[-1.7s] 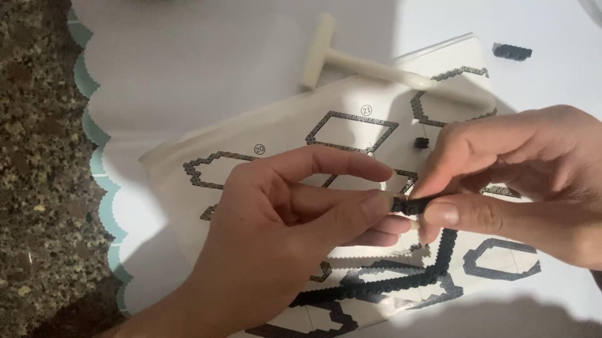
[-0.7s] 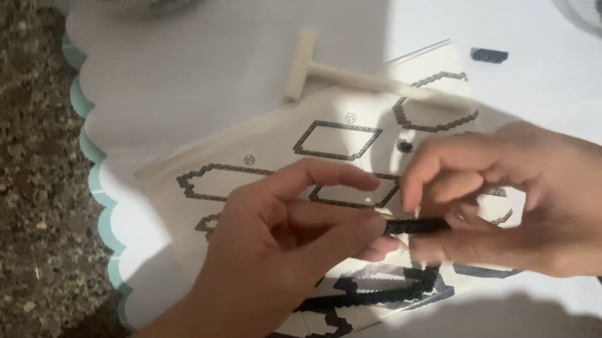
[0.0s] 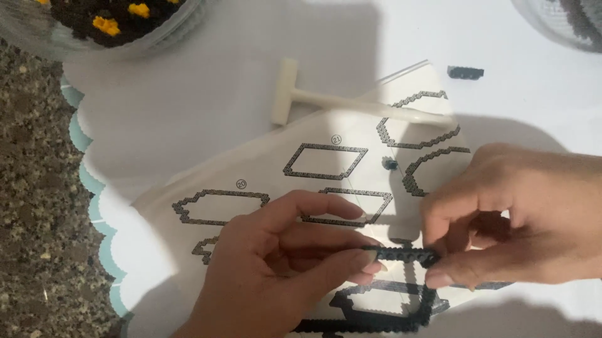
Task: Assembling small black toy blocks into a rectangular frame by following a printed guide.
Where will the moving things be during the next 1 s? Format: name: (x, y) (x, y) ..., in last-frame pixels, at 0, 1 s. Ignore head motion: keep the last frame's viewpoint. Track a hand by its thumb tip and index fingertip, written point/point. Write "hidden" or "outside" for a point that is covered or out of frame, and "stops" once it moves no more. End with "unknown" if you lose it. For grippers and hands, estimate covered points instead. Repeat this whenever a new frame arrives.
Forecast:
left hand: (369, 263)/(362, 220) (369, 270)/(317, 291)
right hand: (428, 284)/(445, 277) (410, 285)/(438, 270)

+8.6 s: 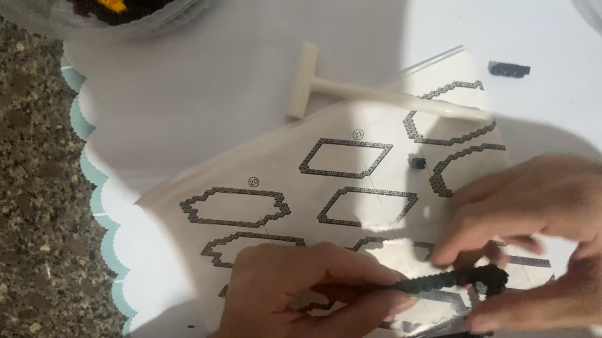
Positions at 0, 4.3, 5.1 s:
small yellow block: hidden (390, 231) (403, 210)
small black block: hidden (408, 228) (420, 228)
left hand: (406, 298)/(397, 282) (402, 287)/(387, 289) (303, 297)/(265, 241)
right hand: (468, 319)/(436, 263) (412, 235)/(406, 221) (528, 292)/(524, 234)

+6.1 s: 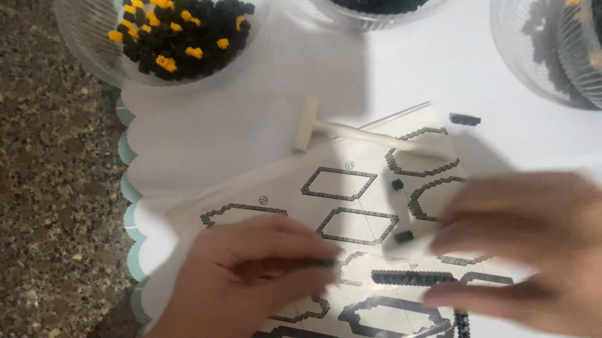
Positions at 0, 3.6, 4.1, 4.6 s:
black toy block frame: (453, 284) (440, 267) (439, 267) (446, 312)
small black block: (327, 263) (361, 264) hidden hidden
left hand: (334, 279)/(339, 250) (389, 238)/(388, 203) (367, 261)/(370, 229) (393, 261)/(392, 223)

